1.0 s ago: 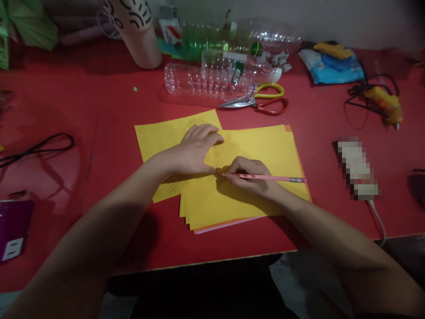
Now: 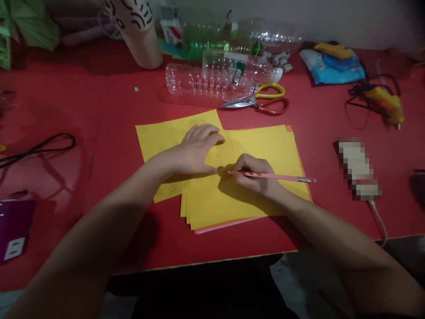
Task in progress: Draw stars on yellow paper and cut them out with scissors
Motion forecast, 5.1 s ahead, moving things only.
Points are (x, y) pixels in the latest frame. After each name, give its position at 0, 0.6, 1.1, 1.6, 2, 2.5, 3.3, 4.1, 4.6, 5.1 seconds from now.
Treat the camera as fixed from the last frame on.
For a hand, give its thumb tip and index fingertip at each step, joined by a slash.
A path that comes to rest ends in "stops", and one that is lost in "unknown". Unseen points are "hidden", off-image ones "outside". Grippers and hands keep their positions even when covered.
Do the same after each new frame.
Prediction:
pink pencil: (271, 176) (270, 178) (266, 180) (282, 165) (284, 150) (307, 143) (268, 147) stops
yellow paper sheet with drawn stars: (185, 154) (185, 154) (185, 154) (185, 155) (197, 174) (190, 177) (195, 185) stops
left hand: (216, 171)/(222, 146) (217, 171)/(222, 146) (215, 171)/(222, 146) (215, 171)/(223, 145) (222, 191)/(236, 162) (216, 169)/(219, 148) (215, 181)/(215, 148) (213, 164)/(215, 154) stops
right hand: (234, 173)/(242, 177) (232, 175)/(240, 179) (230, 178)/(237, 182) (240, 159)/(248, 163) (255, 139)/(260, 146) (261, 137)/(265, 137) (236, 146)/(240, 144) (232, 151)/(240, 153) (231, 147)/(241, 152) (233, 144)/(242, 149)

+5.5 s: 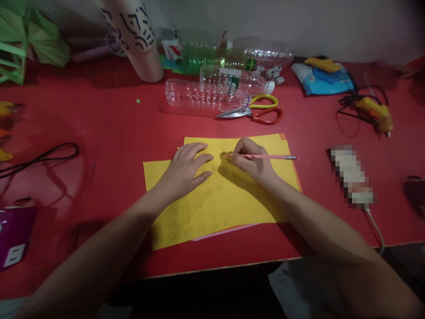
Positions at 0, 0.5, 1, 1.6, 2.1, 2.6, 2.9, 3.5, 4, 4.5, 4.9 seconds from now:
pink pencil: (262, 156) (264, 157) (263, 157) (256, 160) (255, 160) (259, 160) (261, 159) (262, 159) (260, 162) (258, 164) (267, 157)

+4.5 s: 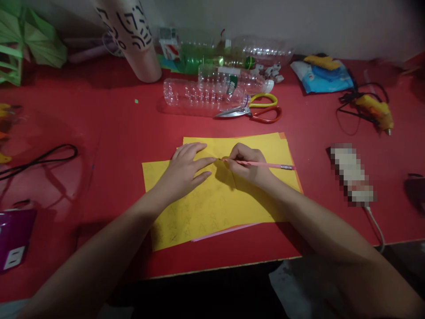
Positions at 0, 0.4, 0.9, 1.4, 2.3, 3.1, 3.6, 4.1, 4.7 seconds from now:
pink pencil: (258, 164) (266, 156) (263, 161) (259, 161) (258, 158) (262, 159) (264, 158) (261, 159) (255, 164)
right hand: (229, 161)/(235, 164) (230, 151)/(237, 157) (227, 162)/(233, 164) (227, 163)/(233, 165) (226, 157)/(234, 160) (228, 159)/(237, 161) (233, 161)/(237, 162) (229, 161)/(236, 163) (225, 161)/(230, 164)

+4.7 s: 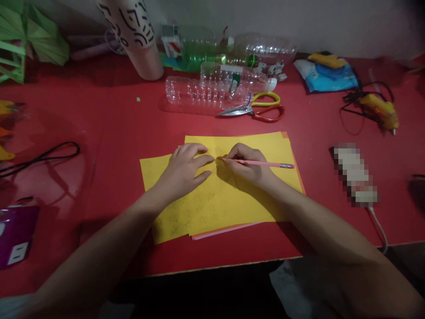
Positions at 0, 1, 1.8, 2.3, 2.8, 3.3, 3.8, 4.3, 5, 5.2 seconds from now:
pink pencil: (257, 163) (263, 161) (263, 162) (261, 165) (260, 167) (268, 161) (265, 165) stops
right hand: (226, 160)/(231, 163) (230, 158)/(238, 161) (232, 158)/(239, 162) (230, 163)/(237, 165) (228, 165)/(235, 167) (231, 156)/(237, 157) (231, 168)/(236, 170) (231, 165)/(236, 168) (231, 160)/(236, 164) (230, 161)/(236, 165)

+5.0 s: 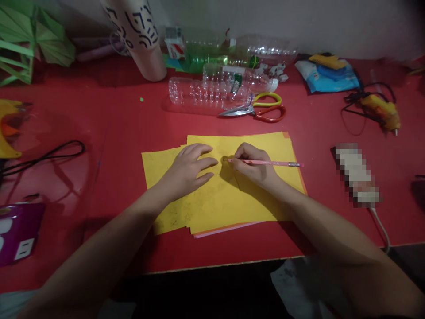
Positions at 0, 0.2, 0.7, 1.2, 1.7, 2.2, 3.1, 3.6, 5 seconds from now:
pink pencil: (265, 162) (265, 163) (269, 163) (270, 163) (265, 165) (262, 167) (268, 164) (269, 165) (271, 168)
left hand: (211, 172)/(216, 166) (212, 172)/(216, 166) (212, 172)/(216, 166) (212, 172)/(216, 166) (211, 173)/(215, 165) (212, 172)/(215, 163) (212, 172)/(215, 163) (212, 172)/(215, 163) (209, 166)/(212, 158)

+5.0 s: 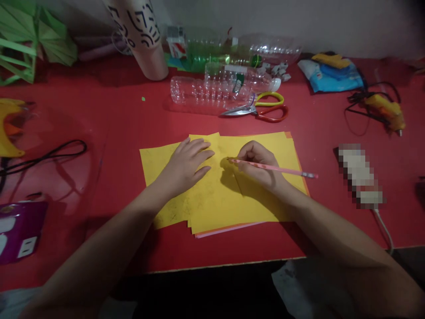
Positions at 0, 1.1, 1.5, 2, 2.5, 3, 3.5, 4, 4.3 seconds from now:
pink pencil: (274, 168) (267, 166) (267, 164) (269, 165) (272, 164) (271, 164) (266, 167) stops
left hand: (210, 166)/(214, 157) (214, 175)/(217, 163) stops
right hand: (236, 162)/(241, 161) (235, 168)/(239, 171) (235, 164)/(240, 167) (236, 166)/(242, 169) (238, 170)/(244, 171) (239, 169)/(244, 171) (233, 169)/(239, 172) (231, 170)/(236, 172) (233, 168)/(239, 171)

